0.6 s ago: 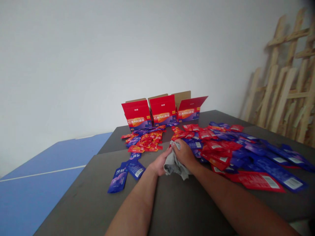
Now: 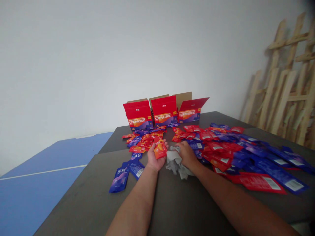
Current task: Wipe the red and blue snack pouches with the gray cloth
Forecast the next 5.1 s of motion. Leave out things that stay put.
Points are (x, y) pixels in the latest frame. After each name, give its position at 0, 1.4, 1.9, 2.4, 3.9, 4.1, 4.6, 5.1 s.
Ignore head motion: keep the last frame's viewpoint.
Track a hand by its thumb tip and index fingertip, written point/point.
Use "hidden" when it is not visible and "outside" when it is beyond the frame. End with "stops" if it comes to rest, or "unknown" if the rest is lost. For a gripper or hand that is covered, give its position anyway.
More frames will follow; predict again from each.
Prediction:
gray cloth: (176, 163) (186, 156) (186, 156) (186, 156) (177, 172) (177, 171) (182, 156) (175, 176)
blue snack pouch: (136, 169) (136, 169) (134, 168) (138, 155) (165, 146) (168, 146) (173, 150) (167, 151)
left hand: (157, 143)/(164, 140) (172, 147)/(177, 147) (177, 153)/(179, 149) (179, 152)/(178, 148) (166, 144)/(165, 142) (170, 146)/(170, 145) (175, 151)/(176, 148) (164, 143)/(174, 147)

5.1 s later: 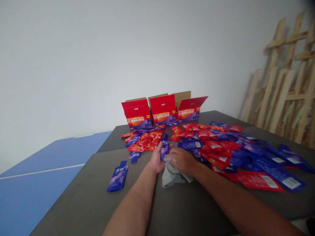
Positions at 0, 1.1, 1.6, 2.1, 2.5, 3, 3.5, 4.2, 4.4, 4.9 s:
gray cloth: (173, 175) (171, 175) (178, 162) (174, 162) (171, 172) (180, 157) (177, 156) (177, 167) (177, 163) (177, 172)
blue snack pouch: (165, 149) (164, 150) (168, 159) (164, 148) (170, 146) (169, 158) (159, 149) (168, 149) (170, 146) (165, 150)
left hand: (163, 142)/(173, 146) (162, 142)/(170, 147) (170, 146)/(176, 155) (162, 142)/(170, 148) (169, 144)/(173, 151) (172, 147)/(175, 155) (160, 143)/(163, 142) (170, 147)/(171, 144) (173, 149)/(174, 147) (162, 143)/(172, 144)
right hand: (169, 160)/(166, 159) (169, 159)/(166, 157) (177, 143)/(177, 144) (175, 146)/(175, 145) (169, 153)/(168, 152) (180, 140)/(180, 141) (182, 139)/(182, 141) (174, 151)/(172, 151) (176, 147)/(175, 146) (172, 155)/(170, 152)

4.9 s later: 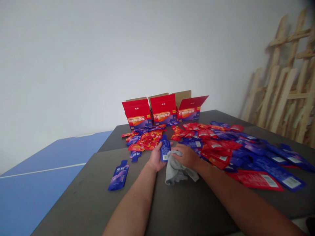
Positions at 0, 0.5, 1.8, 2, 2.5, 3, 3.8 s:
gray cloth: (177, 171) (176, 166) (172, 172) (174, 164) (182, 157) (170, 178) (176, 160)
blue snack pouch: (165, 149) (167, 153) (169, 147) (170, 150) (170, 157) (164, 149) (163, 150)
left hand: (163, 142)/(172, 144) (169, 146)/(178, 149) (166, 143)/(178, 150) (168, 144)/(180, 150) (169, 145)/(178, 150) (160, 141)/(170, 148) (162, 142)/(169, 145)
right hand: (172, 154)/(171, 152) (173, 150)/(171, 149) (169, 154)/(168, 153) (173, 148)/(172, 147) (181, 139)/(181, 140) (166, 161)/(164, 159) (176, 145)/(176, 144)

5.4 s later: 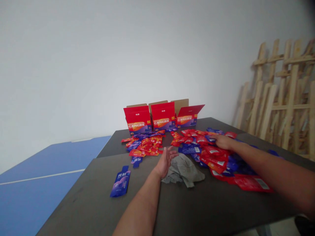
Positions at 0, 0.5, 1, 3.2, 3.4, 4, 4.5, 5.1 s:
blue snack pouch: (171, 130) (171, 130) (171, 130) (171, 130) (171, 130) (171, 127) (170, 132) (174, 155)
left hand: (165, 147)/(174, 147) (174, 153)/(176, 149) (177, 156)/(179, 153) (178, 160)/(181, 155) (178, 160)/(181, 155) (179, 159)/(181, 154) (173, 152)/(179, 152) (167, 150)/(178, 153)

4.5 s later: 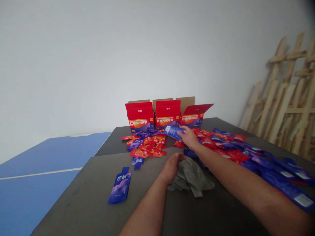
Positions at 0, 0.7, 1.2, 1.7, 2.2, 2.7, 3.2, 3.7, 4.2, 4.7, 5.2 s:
gray cloth: (191, 176) (191, 176) (187, 178) (182, 185) (186, 173) (184, 177) (183, 176) (189, 169) (183, 182) (189, 170) (186, 181)
blue snack pouch: (175, 132) (181, 159) (169, 151) (175, 152) (177, 160) (175, 155) (176, 158) (176, 157) (177, 154) (176, 158) (173, 156)
left hand: (177, 154)/(184, 155) (172, 152)/(183, 156) (162, 147)/(171, 146) (169, 150)/(178, 154) (175, 154)/(184, 158) (169, 149)/(178, 151) (171, 150)/(180, 156) (171, 151)/(178, 154) (169, 148)/(180, 158) (174, 156)/(178, 155) (168, 150)/(174, 148)
right hand: (177, 132)/(179, 126) (185, 147)/(184, 140) (180, 158)/(182, 159) (171, 166)/(168, 165) (183, 151)/(179, 148) (178, 159)/(172, 153) (178, 158)/(171, 153) (186, 149)/(181, 144) (175, 163)/(169, 159) (187, 147)/(183, 142) (179, 163)/(171, 161)

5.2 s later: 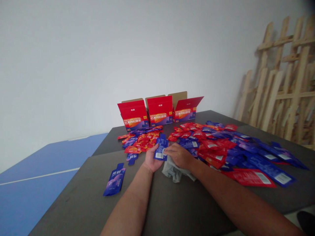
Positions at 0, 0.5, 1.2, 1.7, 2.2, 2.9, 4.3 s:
gray cloth: (174, 171) (181, 164) (171, 176) (175, 166) (177, 163) (178, 166) (176, 166)
blue snack pouch: (161, 149) (166, 152) (161, 146) (164, 154) (158, 149) (164, 152) (158, 146)
left hand: (159, 145)/(165, 142) (166, 153)/(170, 148) (161, 146)/(164, 151) (165, 148)/(170, 150) (156, 145)/(164, 141) (164, 153)/(168, 147) (159, 147)/(159, 138)
right hand: (170, 156)/(162, 154) (177, 144)/(171, 140) (162, 160)/(156, 157) (170, 147)/(164, 142) (175, 143)/(170, 139) (173, 147)/(167, 142) (171, 148)/(168, 144)

